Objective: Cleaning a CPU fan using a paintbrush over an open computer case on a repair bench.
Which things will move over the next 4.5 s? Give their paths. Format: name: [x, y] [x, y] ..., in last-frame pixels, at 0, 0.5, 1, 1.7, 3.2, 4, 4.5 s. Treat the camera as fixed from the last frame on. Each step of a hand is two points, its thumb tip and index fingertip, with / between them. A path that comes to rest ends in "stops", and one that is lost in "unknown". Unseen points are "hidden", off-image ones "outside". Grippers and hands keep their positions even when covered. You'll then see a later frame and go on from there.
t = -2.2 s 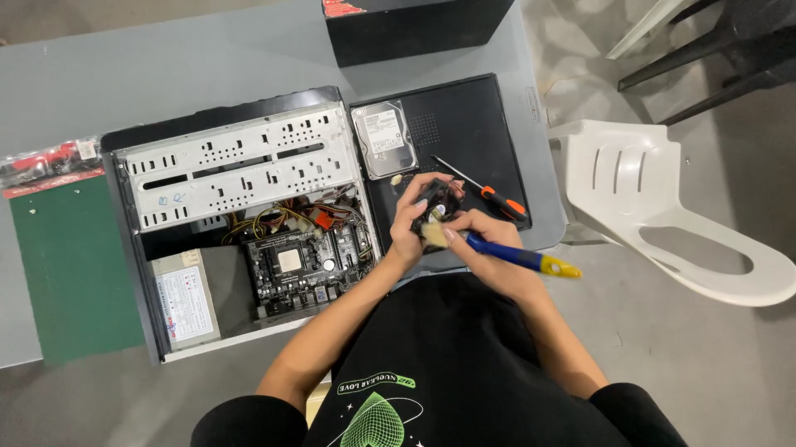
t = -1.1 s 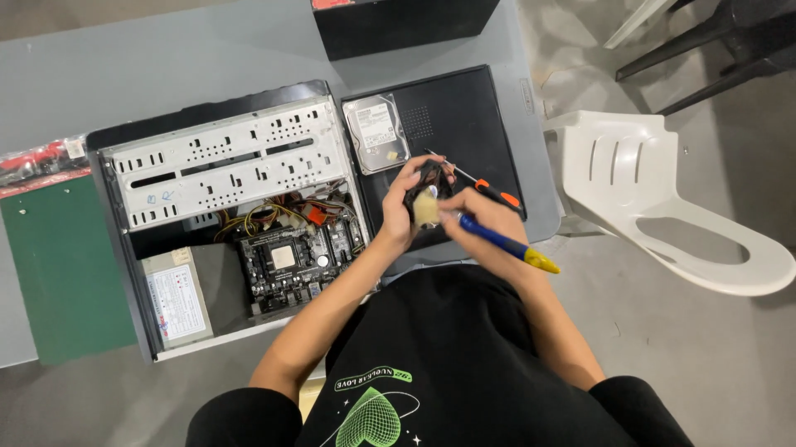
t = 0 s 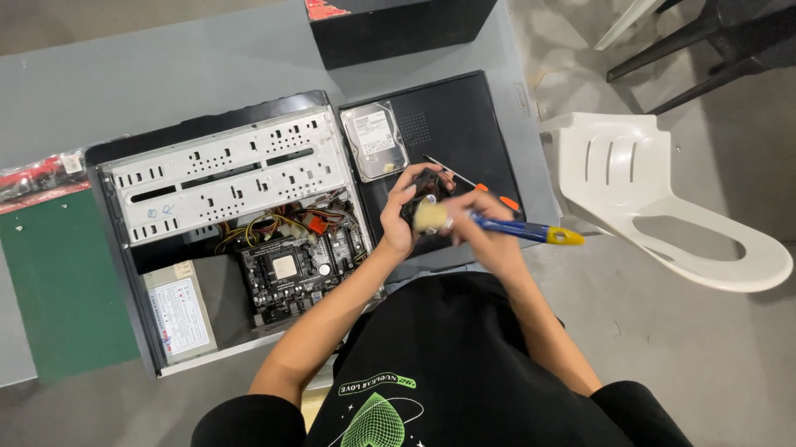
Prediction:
black CPU fan: [427, 196] [426, 200] [423, 189] [428, 197] [424, 196] [440, 206] [425, 185]
blue and yellow paintbrush: [498, 227] [499, 220] [465, 250] [478, 247] [488, 239] [499, 241] [544, 224]
left hand: [412, 188]/[438, 167] [414, 185]/[436, 162] [405, 183]/[432, 159] [408, 189]/[437, 165] [411, 191]/[435, 163] [433, 194]/[457, 175] [414, 166]/[441, 150]
right hand: [448, 213]/[446, 208] [462, 189]/[460, 189] [425, 220]/[425, 213] [434, 225]/[433, 218] [439, 206]/[437, 201] [455, 225]/[452, 214] [516, 229]/[521, 239]

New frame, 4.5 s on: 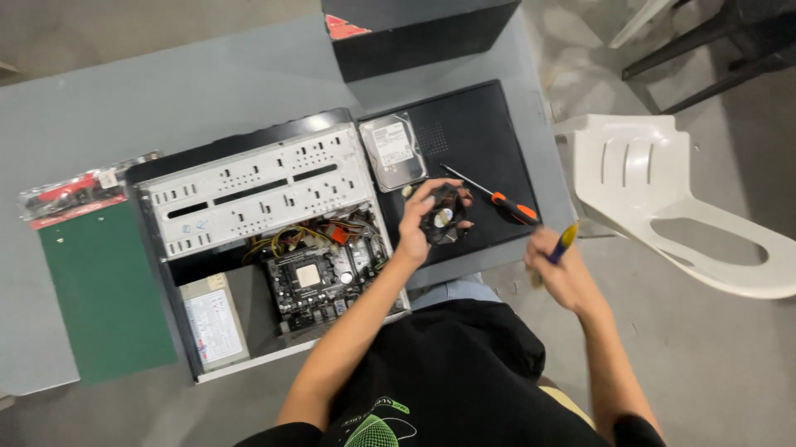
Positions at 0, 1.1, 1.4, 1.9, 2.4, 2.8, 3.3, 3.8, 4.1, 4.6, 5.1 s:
black CPU fan: [443, 215] [437, 215] [441, 215] [435, 214] [447, 216] [450, 220] [437, 214] [443, 221] [441, 219] [445, 223] [453, 228]
blue and yellow paintbrush: [556, 253] [499, 240] [500, 225] [522, 232] [481, 266] [485, 267] [479, 270] [518, 278] [489, 284] [500, 264] [494, 269]
left hand: [433, 198]/[458, 182] [435, 205]/[455, 183] [431, 205]/[453, 185] [425, 198]/[455, 182] [438, 203]/[460, 188] [443, 209]/[465, 192] [424, 197]/[451, 181] [431, 203]/[460, 187] [426, 198]/[457, 184] [435, 204]/[462, 190] [448, 215]/[474, 203]
right hand: [529, 256]/[533, 267] [480, 204]/[463, 217] [461, 201]/[448, 219] [485, 205]/[473, 220] [446, 235]/[452, 244] [448, 239]/[457, 255] [452, 237]/[454, 245] [499, 241]/[485, 251] [461, 251]/[463, 253] [463, 239]/[461, 230] [450, 253]/[462, 248]

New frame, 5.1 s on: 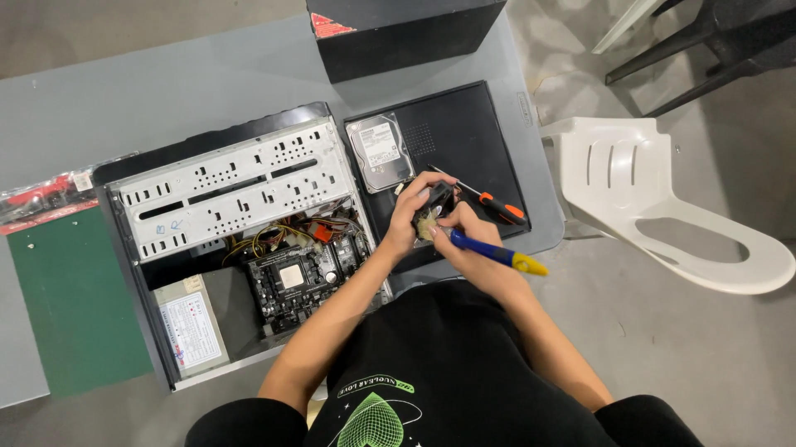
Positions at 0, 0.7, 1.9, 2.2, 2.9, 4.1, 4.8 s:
black CPU fan: [435, 206] [416, 196] [418, 206] [420, 208] [411, 204] [409, 196] [421, 202]
blue and yellow paintbrush: [480, 247] [473, 241] [489, 240] [491, 232] [470, 256] [469, 243] [456, 256]
left hand: [429, 192]/[456, 180] [402, 179]/[427, 162] [402, 207]/[412, 172] [402, 210]/[415, 179] [396, 206]/[411, 175] [384, 182]/[413, 163] [405, 188]/[432, 170]
right hand: [434, 233]/[446, 227] [446, 218]/[450, 214] [439, 222]/[439, 224] [443, 221]/[441, 223] [424, 233]/[427, 217] [436, 217]/[437, 206] [420, 236]/[431, 239]

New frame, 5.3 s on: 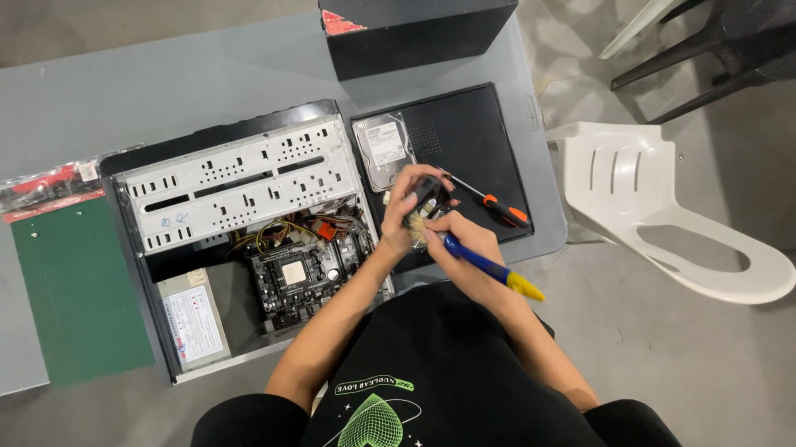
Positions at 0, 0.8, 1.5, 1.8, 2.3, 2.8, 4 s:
black CPU fan: [428, 202] [424, 202] [416, 198] [415, 199] [431, 208] [436, 204] [442, 215]
blue and yellow paintbrush: [473, 258] [474, 258] [480, 246] [488, 241] [499, 244] [473, 262] [527, 236]
left hand: [415, 196]/[440, 172] [402, 190]/[437, 171] [394, 181]/[423, 164] [389, 184]/[420, 164] [418, 192]/[449, 176] [421, 191]/[451, 176] [433, 193]/[459, 178]
right hand: [427, 233]/[429, 231] [431, 231]/[434, 220] [452, 217]/[455, 212] [448, 217]/[450, 210] [449, 216]/[450, 207] [429, 230]/[427, 221] [493, 194]/[496, 192]

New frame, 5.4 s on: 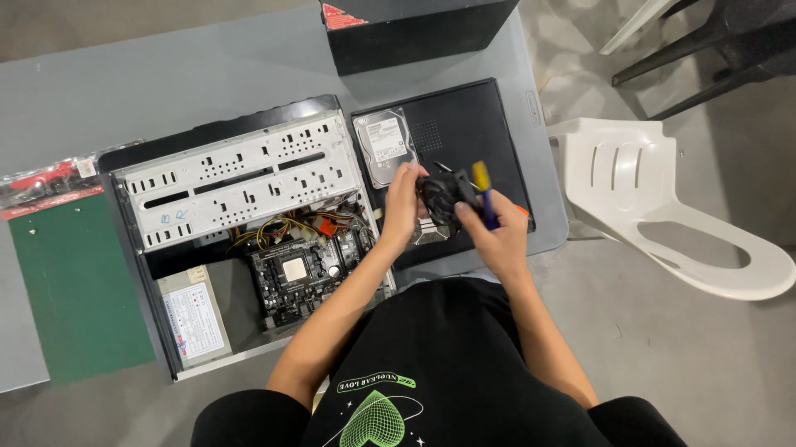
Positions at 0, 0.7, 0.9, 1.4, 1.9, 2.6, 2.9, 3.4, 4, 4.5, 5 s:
black CPU fan: [445, 199] [471, 193] [461, 205] [436, 198] [438, 209] [431, 204] [429, 203] [431, 204] [424, 200] [428, 202] [424, 197]
blue and yellow paintbrush: [486, 205] [515, 198] [509, 198] [529, 197] [499, 222] [485, 251] [478, 261] [481, 251] [505, 240] [497, 243] [516, 245]
left hand: [415, 167]/[426, 177] [413, 165]/[418, 162] [415, 165]/[448, 160] [424, 175]/[436, 166] [437, 181]/[456, 177] [425, 173]/[451, 173] [425, 171]/[453, 171] [425, 174]/[453, 170] [417, 171]/[450, 162] [422, 180]/[453, 169] [415, 172]/[447, 163]
right hand: [460, 206]/[471, 211] [495, 191]/[489, 204] [485, 200]/[484, 209] [515, 191]/[493, 191] [463, 210]/[463, 204] [444, 242]/[434, 238] [439, 253]/[429, 249] [447, 239]/[440, 226] [482, 213]/[476, 209] [465, 225]/[460, 222] [486, 224]/[480, 221]

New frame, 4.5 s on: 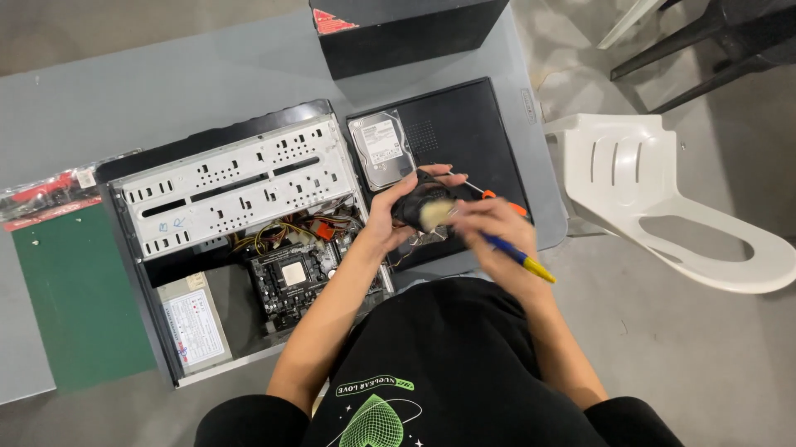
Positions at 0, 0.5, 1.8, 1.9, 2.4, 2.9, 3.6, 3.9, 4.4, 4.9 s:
black CPU fan: [422, 202] [418, 197] [429, 201] [426, 204] [424, 203] [431, 213] [436, 216] [435, 213] [418, 190] [414, 192]
blue and yellow paintbrush: [490, 241] [509, 243] [491, 250] [502, 238] [479, 267] [503, 267] [494, 281] [492, 282] [538, 232] [501, 239]
left hand: [415, 180]/[446, 168] [408, 172]/[440, 162] [411, 174]/[432, 170] [414, 173]/[434, 178] [407, 172]/[433, 178] [424, 187]/[451, 185] [424, 186]/[454, 199] [432, 184]/[451, 187] [389, 164]/[407, 165] [394, 176]/[402, 171]
right hand: [457, 224]/[452, 222] [477, 222]/[472, 220] [458, 231]/[444, 238] [482, 212]/[466, 214] [444, 256]/[429, 278] [468, 268]/[456, 256] [458, 272]/[447, 270] [451, 280]/[445, 279] [498, 210]/[498, 198] [453, 212]/[473, 206]

